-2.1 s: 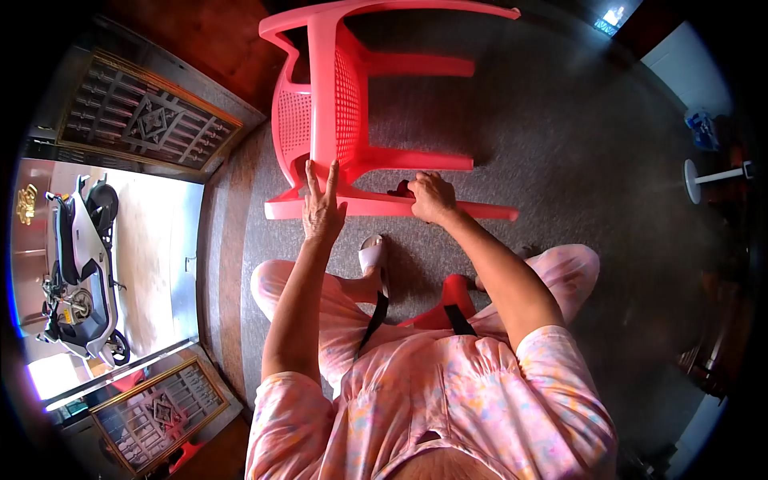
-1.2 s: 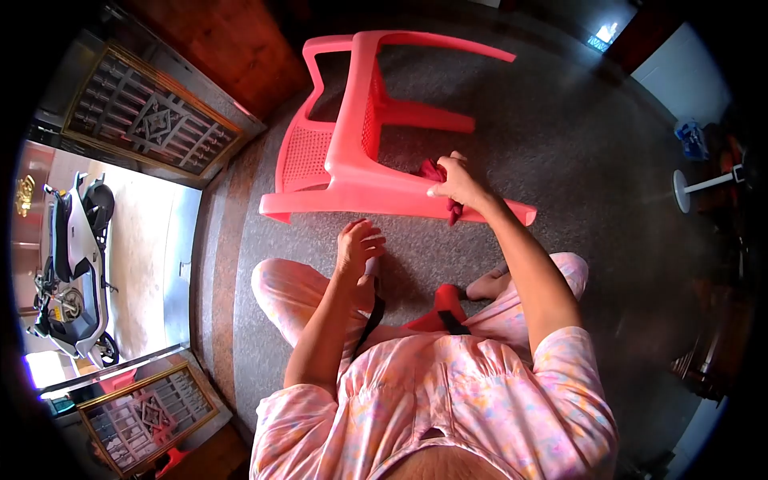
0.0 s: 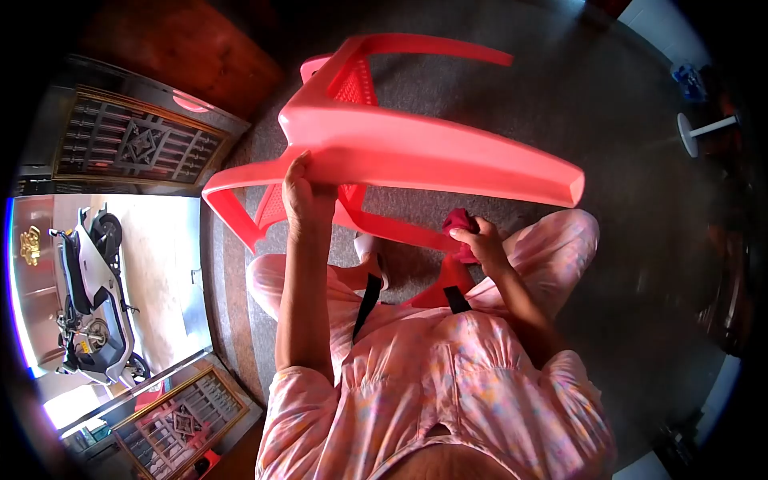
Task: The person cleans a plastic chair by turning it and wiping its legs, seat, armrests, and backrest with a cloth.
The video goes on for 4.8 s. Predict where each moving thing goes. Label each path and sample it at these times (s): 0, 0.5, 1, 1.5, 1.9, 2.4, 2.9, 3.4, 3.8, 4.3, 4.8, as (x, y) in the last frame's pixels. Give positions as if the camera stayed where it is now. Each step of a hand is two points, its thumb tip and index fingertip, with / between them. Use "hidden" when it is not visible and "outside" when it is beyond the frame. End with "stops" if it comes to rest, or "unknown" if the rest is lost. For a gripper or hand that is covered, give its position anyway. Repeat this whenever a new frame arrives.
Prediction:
red plastic armchair: (354, 138) (365, 120) (368, 118) (364, 121) (366, 120) (367, 123) (376, 121) stops
dark red cloth: (460, 228) (415, 220) (379, 214) (394, 223) (410, 220) (366, 205) (412, 222) (378, 206) (421, 223) (388, 207) (444, 236)
left hand: (303, 153)/(313, 142) (323, 119)/(328, 110) (324, 121)/(327, 114) (323, 128)/(326, 117) (324, 126)/(328, 120) (320, 130)/(325, 121) (324, 124)/(328, 113) (321, 124)/(326, 116) (321, 122)/(327, 112) (322, 124)/(327, 116) (322, 127)/(327, 119)
right hand: (453, 229)/(459, 228) (413, 215)/(420, 219) (386, 223)/(385, 216) (395, 229)/(398, 225) (414, 230)/(417, 225) (367, 216)/(366, 204) (417, 233)/(421, 226) (381, 213)/(384, 211) (420, 221)/(424, 222) (379, 211)/(383, 212) (446, 233)/(446, 233)

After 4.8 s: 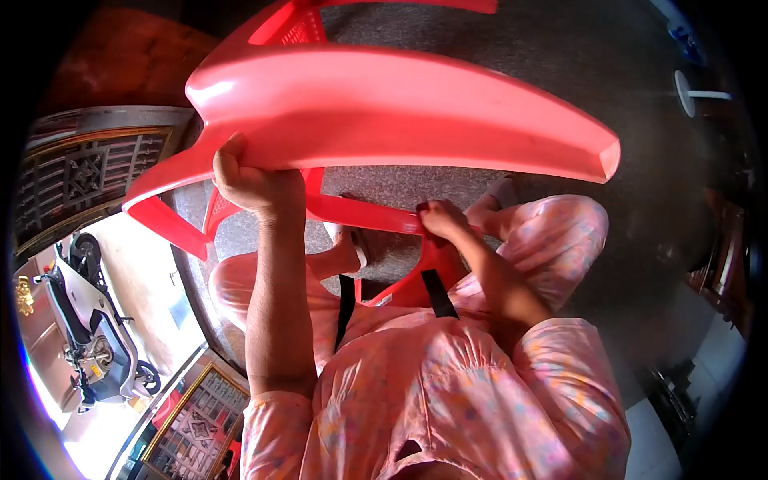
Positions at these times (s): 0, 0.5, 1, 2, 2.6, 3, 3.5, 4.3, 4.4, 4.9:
red plastic armchair: (305, 110) (297, 111) (298, 106) (307, 99) (278, 113) (279, 115) (263, 129) (276, 121) stops
dark red cloth: (424, 214) (334, 193) (447, 213) (419, 211) (454, 198) (449, 240) (434, 239) (458, 205) (451, 195) (469, 202)
left hand: (233, 140)/(239, 125) (231, 135)/(241, 126) (235, 128)/(240, 122) (262, 111)/(257, 113) (237, 117)/(247, 119) (225, 119)/(245, 119) (226, 121)/(250, 128) (230, 112)/(254, 117) (229, 114)/(253, 119) (225, 117)/(243, 118)
right hand: (425, 212)/(426, 209) (335, 200)/(338, 197) (442, 207)/(446, 207) (420, 205)/(428, 207) (481, 186)/(461, 189) (476, 217)/(440, 217) (468, 223)/(433, 217) (453, 178)/(456, 182) (456, 176)/(458, 177) (467, 178)/(472, 173)

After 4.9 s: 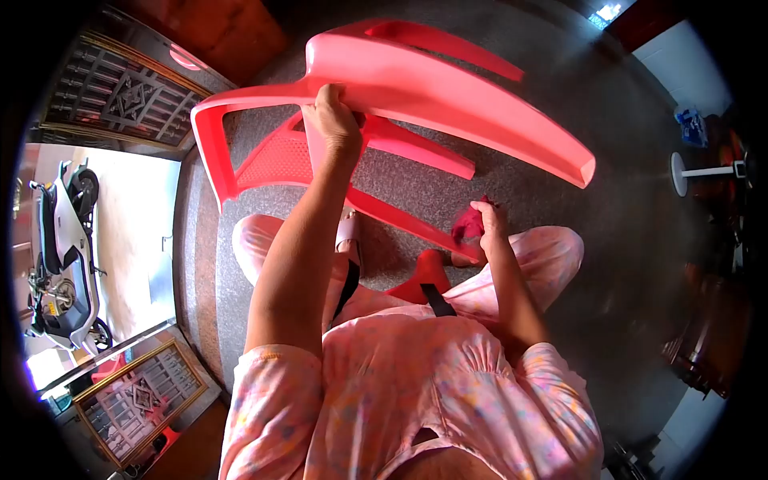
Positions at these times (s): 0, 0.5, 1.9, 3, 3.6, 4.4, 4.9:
red plastic armchair: (365, 103) (367, 107) (378, 100) (338, 113) (350, 90) (365, 57) (370, 93)
dark red cloth: (470, 223) (405, 189) (397, 211) (397, 215) (412, 186) (454, 174) (485, 183)
left hand: (330, 82)/(342, 89) (332, 93)/(338, 98) (337, 85)/(343, 89) (299, 144)/(320, 157) (313, 170)/(305, 143) (363, 113)/(359, 103) (365, 157)/(370, 142)
right hand: (473, 202)/(477, 201) (399, 191)/(406, 194) (398, 217)/(400, 211) (404, 227)/(402, 216) (419, 191)/(418, 187) (450, 175)/(457, 168) (476, 193)/(484, 174)

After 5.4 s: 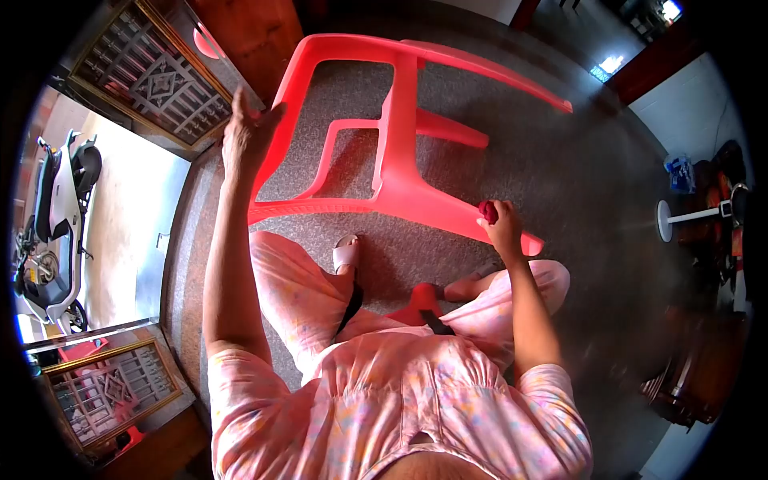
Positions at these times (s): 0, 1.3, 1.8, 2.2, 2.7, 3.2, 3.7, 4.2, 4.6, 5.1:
dark red cloth: (488, 212) (433, 191) (451, 197) (433, 189) (522, 228) (418, 180) (524, 220) (511, 228) (385, 196) (469, 231)
left hand: (270, 111)/(251, 97) (282, 120)/(274, 109) stops
right hand: (479, 220)/(490, 203) (428, 197)/(441, 181) (442, 201)/(459, 186) (433, 197)/(442, 176) (519, 234)/(527, 218) (418, 186)/(425, 167) (517, 227)/(533, 213) (506, 233)/(510, 238) (367, 215)/(377, 204) (468, 240)/(479, 230)

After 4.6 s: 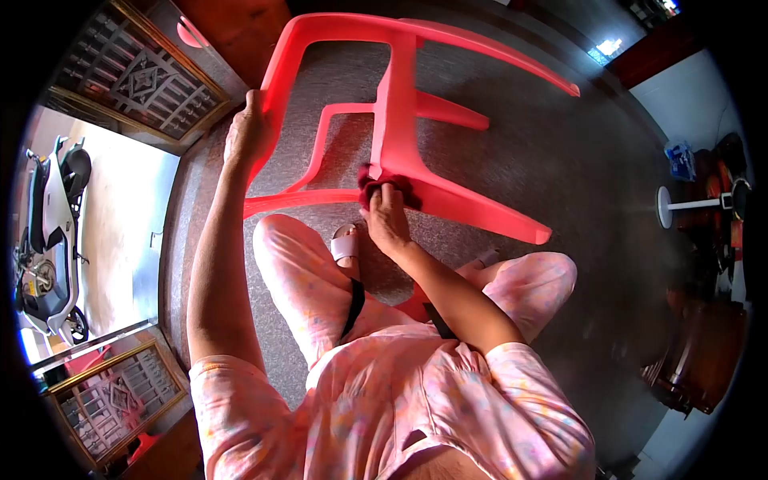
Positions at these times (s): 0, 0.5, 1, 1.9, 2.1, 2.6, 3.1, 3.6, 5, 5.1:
red plastic armchair: (397, 113) (398, 114) (398, 115) (399, 115) (399, 114) (396, 111) (404, 110) (427, 66) (399, 105) (399, 105)
dark red cloth: (384, 188) (473, 222) (457, 214) (477, 221) (489, 231) (514, 202) (511, 214) (457, 218) (473, 265) (456, 264)
left hand: (269, 111)/(261, 101) (267, 110)/(261, 99) (270, 109)/(260, 100) (272, 109)/(264, 99) (276, 113)/(261, 105) (281, 85)/(287, 100) (294, 94)/(296, 89) (473, 14)/(477, 11) (452, 299)/(472, 278) (439, 272)/(434, 249)
right hand: (365, 209)/(376, 196) (472, 232)/(483, 222) (445, 222)/(455, 216) (479, 236)/(485, 228) (497, 235)/(496, 231) (516, 202)/(517, 200) (509, 217)/(520, 205) (462, 216)/(457, 212) (478, 251)/(471, 239) (464, 252)/(457, 243)

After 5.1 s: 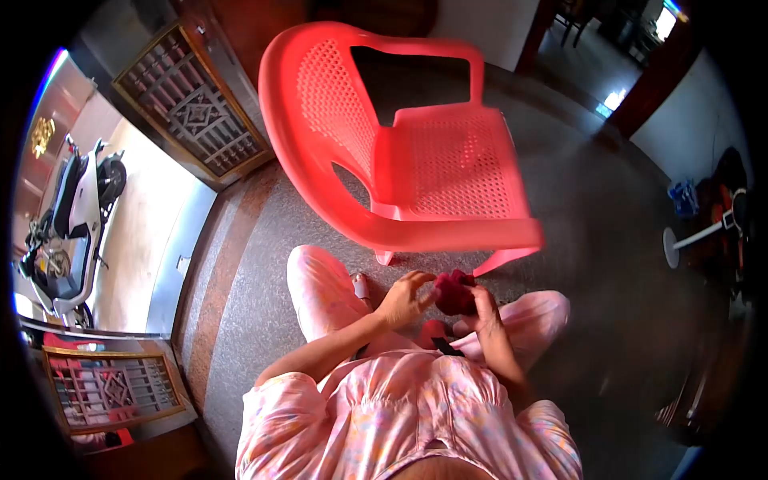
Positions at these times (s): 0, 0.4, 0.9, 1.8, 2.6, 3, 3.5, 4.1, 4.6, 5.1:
red plastic armchair: (410, 166) (410, 166) (427, 168) (421, 167) (418, 164) (416, 163) (413, 162) stops
dark red cloth: (455, 293) (410, 299) (383, 285) (403, 198) (402, 192) (465, 200) (406, 218) (345, 200) (308, 81) (401, 219)
left hand: (439, 294)/(435, 276) (414, 277)/(424, 281) (367, 271)/(383, 265) (419, 224)/(415, 219) (408, 216)/(405, 213) (489, 229)/(483, 230) (405, 237)/(405, 235) (362, 239)/(372, 214) (292, 74)/(306, 73) (408, 256)/(418, 224)
right hand: (461, 282)/(456, 275) (411, 292)/(407, 276) (484, 201)/(483, 187) (479, 207)/(489, 205) (482, 208)/(490, 208) unknown

